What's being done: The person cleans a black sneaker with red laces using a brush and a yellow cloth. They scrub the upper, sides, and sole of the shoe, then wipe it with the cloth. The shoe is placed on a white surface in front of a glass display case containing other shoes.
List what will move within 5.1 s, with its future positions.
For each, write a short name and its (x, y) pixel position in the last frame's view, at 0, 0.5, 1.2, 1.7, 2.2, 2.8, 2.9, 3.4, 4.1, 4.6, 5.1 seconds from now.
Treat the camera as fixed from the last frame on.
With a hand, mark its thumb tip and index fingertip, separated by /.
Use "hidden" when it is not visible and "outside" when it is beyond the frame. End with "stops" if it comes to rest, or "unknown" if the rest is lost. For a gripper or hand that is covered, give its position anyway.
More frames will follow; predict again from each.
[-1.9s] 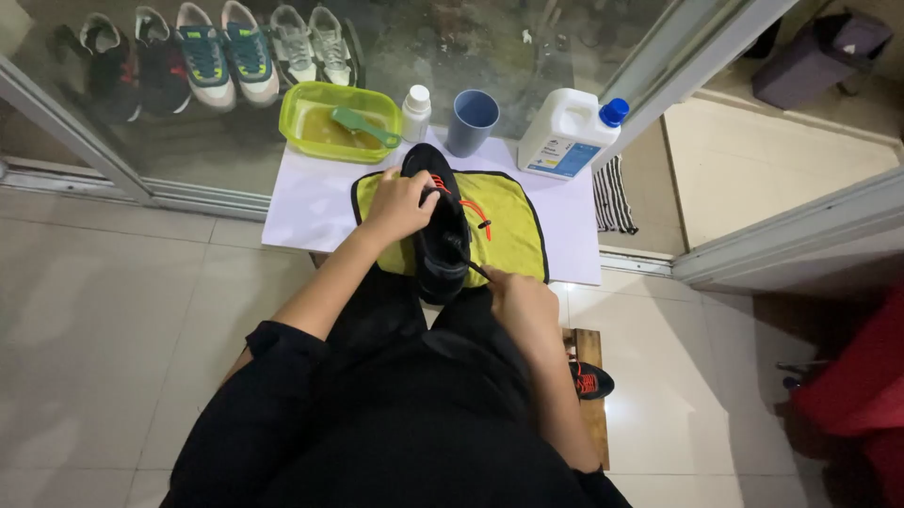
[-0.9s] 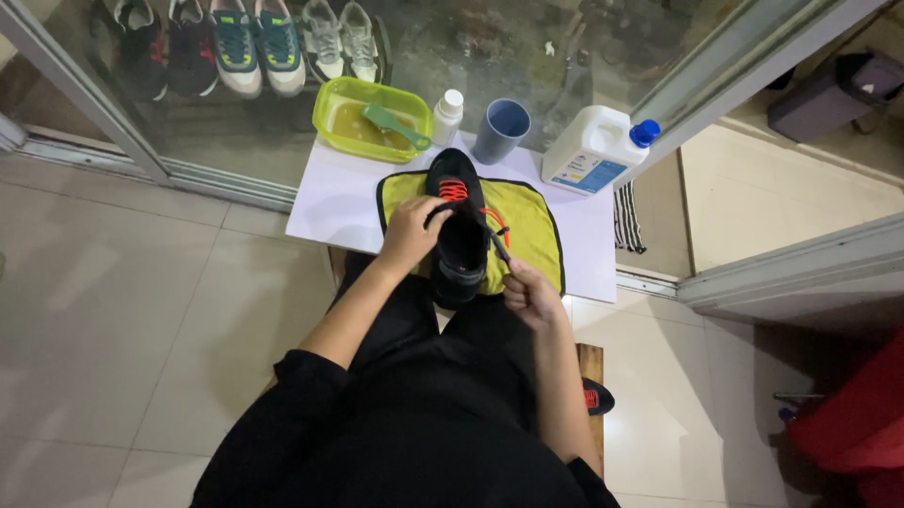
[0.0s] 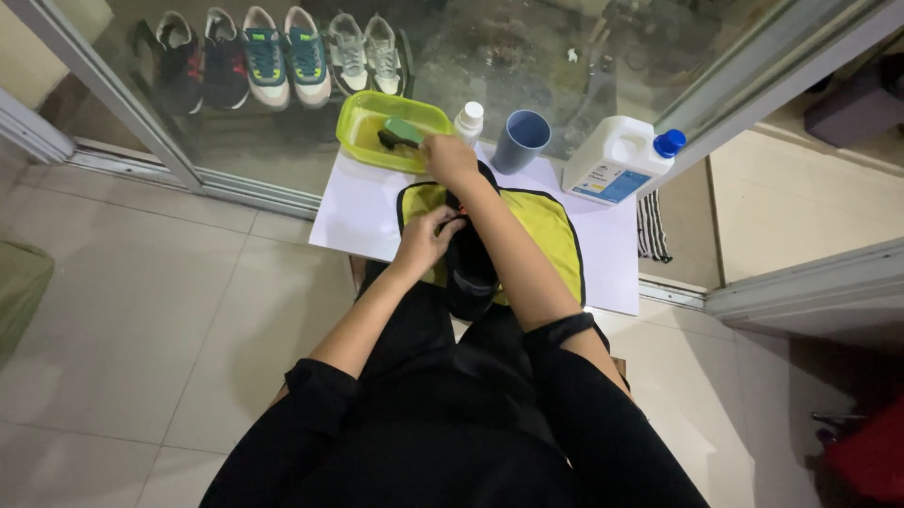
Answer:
thin black brush: (410, 143) (451, 147) (487, 242) (494, 255) (497, 242) (490, 227) (499, 226) (495, 228) (503, 274) (489, 240) (491, 238)
left hand: (466, 224)/(462, 217) (465, 217)/(465, 218) (467, 214)/(470, 214) (466, 219)/(469, 214) (466, 219)/(470, 215) (466, 221)/(471, 214) (466, 218)/(474, 213) (466, 222)/(473, 217) (474, 239)/(476, 225) stops
right hand: (430, 160)/(425, 149) (472, 169)/(471, 165) (496, 278)/(499, 256) (510, 281)/(501, 266) (518, 254)/(513, 257) (506, 238)/(499, 243) (522, 231)/(516, 239) (514, 232)/(510, 241) (525, 285)/(516, 286) (495, 253)/(491, 242) (497, 251)/(495, 242)

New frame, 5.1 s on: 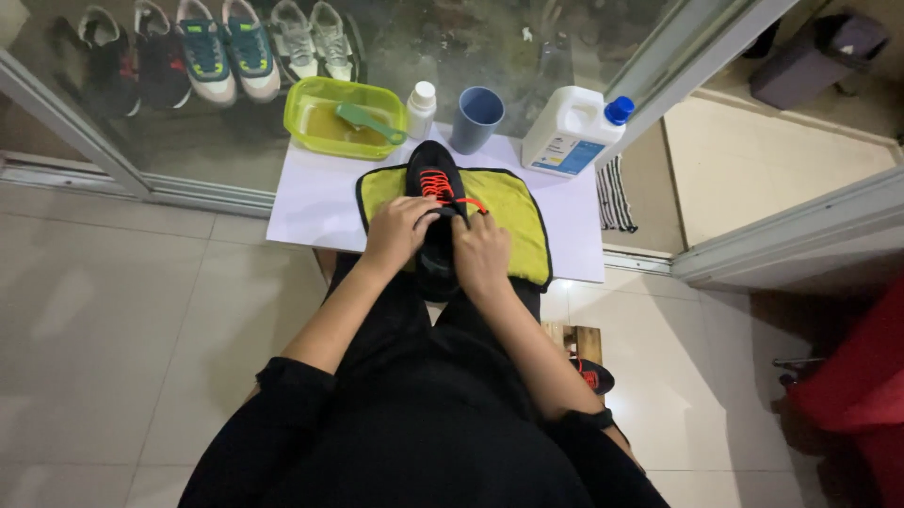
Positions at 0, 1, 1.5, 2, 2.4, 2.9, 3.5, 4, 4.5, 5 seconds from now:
thin black brush: (452, 216) (468, 252) (453, 232) (462, 224) (461, 213) (471, 228) (476, 236) stops
right hand: (459, 228)/(456, 220) (474, 255)/(478, 253) (456, 233)/(445, 229) (467, 227)/(463, 231) (467, 216)/(467, 224) (477, 231)/(484, 245) (488, 233)/(494, 243) (489, 232)/(497, 244) (484, 225)/(491, 235) (485, 228)/(491, 236)

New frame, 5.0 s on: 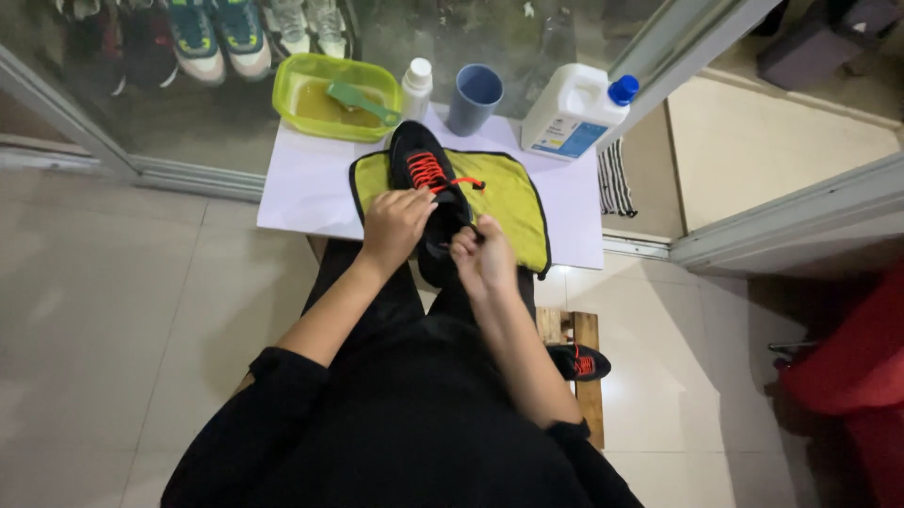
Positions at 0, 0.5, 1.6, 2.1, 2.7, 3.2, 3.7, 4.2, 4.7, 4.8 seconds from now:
thin black brush: (470, 227) (463, 221) (457, 208) (464, 214) (461, 210) (475, 236) (485, 243) (525, 214) (429, 99) (390, 98)
left hand: (436, 204)/(435, 196) (433, 203)/(431, 192) (437, 201)/(434, 193) (433, 201)/(429, 193) (437, 204)/(434, 197) (436, 204)/(435, 196) (434, 202)/(433, 193) (440, 198)/(444, 191) (420, 198)/(415, 184) (415, 228)/(407, 206)
right hand: (478, 218)/(484, 226) (470, 226)/(471, 224) (466, 215)/(456, 216) (475, 228)/(465, 230) (467, 214)/(466, 214) (490, 243)/(492, 241) (507, 255)/(512, 255) (540, 258)/(537, 240) (457, 143)/(448, 115) (429, 130)/(407, 104)

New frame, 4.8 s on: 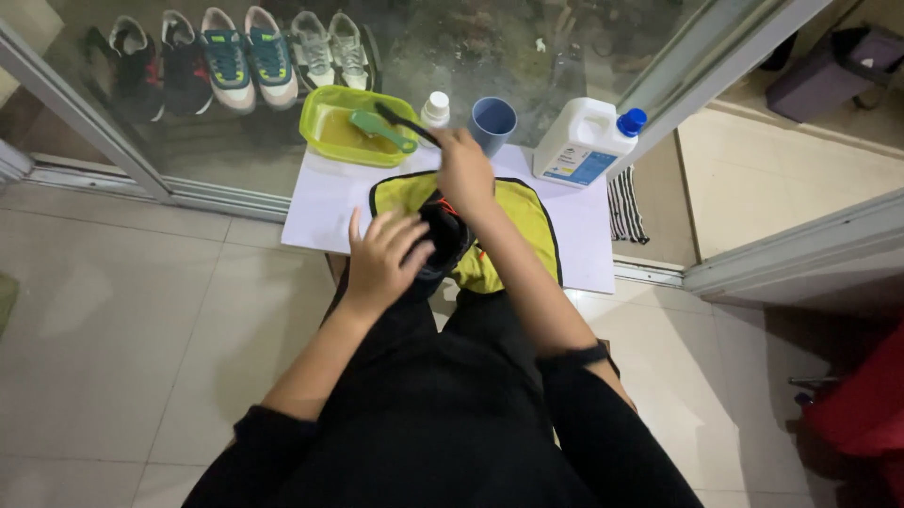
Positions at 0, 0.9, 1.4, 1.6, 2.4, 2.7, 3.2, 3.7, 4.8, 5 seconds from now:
black sneaker with red laces: (442, 231) (448, 225) (434, 220) (434, 221) (445, 210) (448, 210) (439, 215) (432, 217) (457, 227) (456, 229)
thin black brush: (414, 127) (390, 115) (382, 114) (386, 122) (499, 181) (461, 259) (504, 236) (439, 280) (512, 257) (492, 265)
left hand: (433, 247)/(427, 226) (411, 234)/(406, 229) (387, 229)/(380, 218) (432, 270)/(395, 225) (431, 260)/(416, 183) (422, 261)/(412, 180) (410, 270)/(398, 193) (394, 280)/(387, 216) (426, 297)/(426, 249) (429, 279)/(390, 216)
right hand: (449, 157)/(429, 132) (424, 133)/(413, 119) (410, 139)/(405, 124) (412, 145)/(407, 131) (509, 220)/(506, 208) (482, 288)/(477, 268) (515, 264)/(516, 249) (453, 304)/(454, 291) (522, 285)/(521, 273) (501, 287)/(500, 274)

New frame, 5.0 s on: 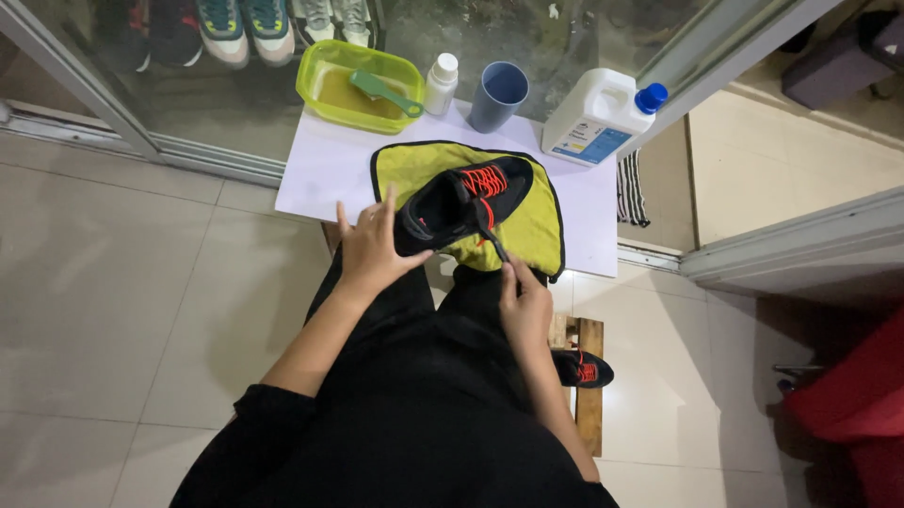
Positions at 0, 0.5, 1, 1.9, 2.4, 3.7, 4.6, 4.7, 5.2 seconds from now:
black sneaker with red laces: (459, 203) (461, 197) (454, 187) (445, 165) (453, 172) stops
thin black brush: (496, 243) (520, 225) (363, 86) (488, 175) (459, 226) (452, 233) (438, 239) (435, 249) (465, 231)
left hand: (429, 254)/(390, 186) (415, 225)/(427, 202) (382, 207)/(409, 180) (419, 219)/(409, 174) (423, 227)/(414, 174) (424, 215)/(411, 181) stops
right hand: (503, 267)/(504, 252) (537, 246)/(529, 232) (386, 102)/(380, 92) (497, 214)/(499, 194) (468, 255)/(463, 243) (462, 257)/(451, 244) (446, 263)/(437, 254) (437, 263)/(430, 248) (474, 263)/(470, 231)

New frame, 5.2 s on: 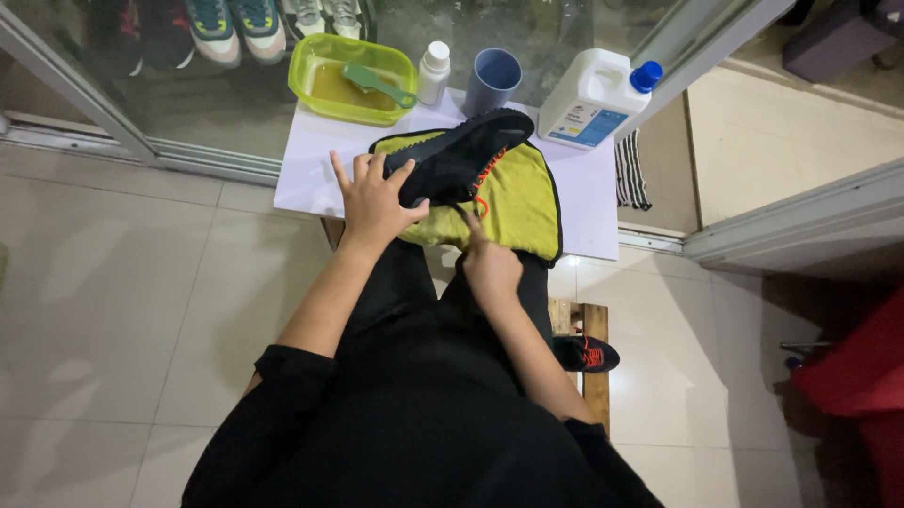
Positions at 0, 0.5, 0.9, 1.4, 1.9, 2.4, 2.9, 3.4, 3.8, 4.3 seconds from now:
thin black brush: (463, 214) (455, 229) (451, 239) (443, 229) (476, 203) (434, 233) (458, 211) (469, 205) (439, 223) (435, 218)
left hand: (426, 198)/(409, 166) (429, 199)/(412, 167) (460, 198)/(428, 161) (443, 175)/(435, 141) (449, 184)/(433, 147) (448, 180)/(434, 146) (442, 170)/(435, 146) (446, 182)/(435, 144) (445, 179)/(435, 145) (433, 169)/(432, 145)
right hand: (474, 246)/(469, 214) (459, 261)/(454, 235) (463, 266)/(459, 241) (454, 261)/(440, 230) (482, 226)/(474, 202) (441, 257)/(431, 231) (459, 241)/(458, 219) (470, 229)/(462, 203) (439, 247)/(430, 228) (440, 237)/(432, 217)

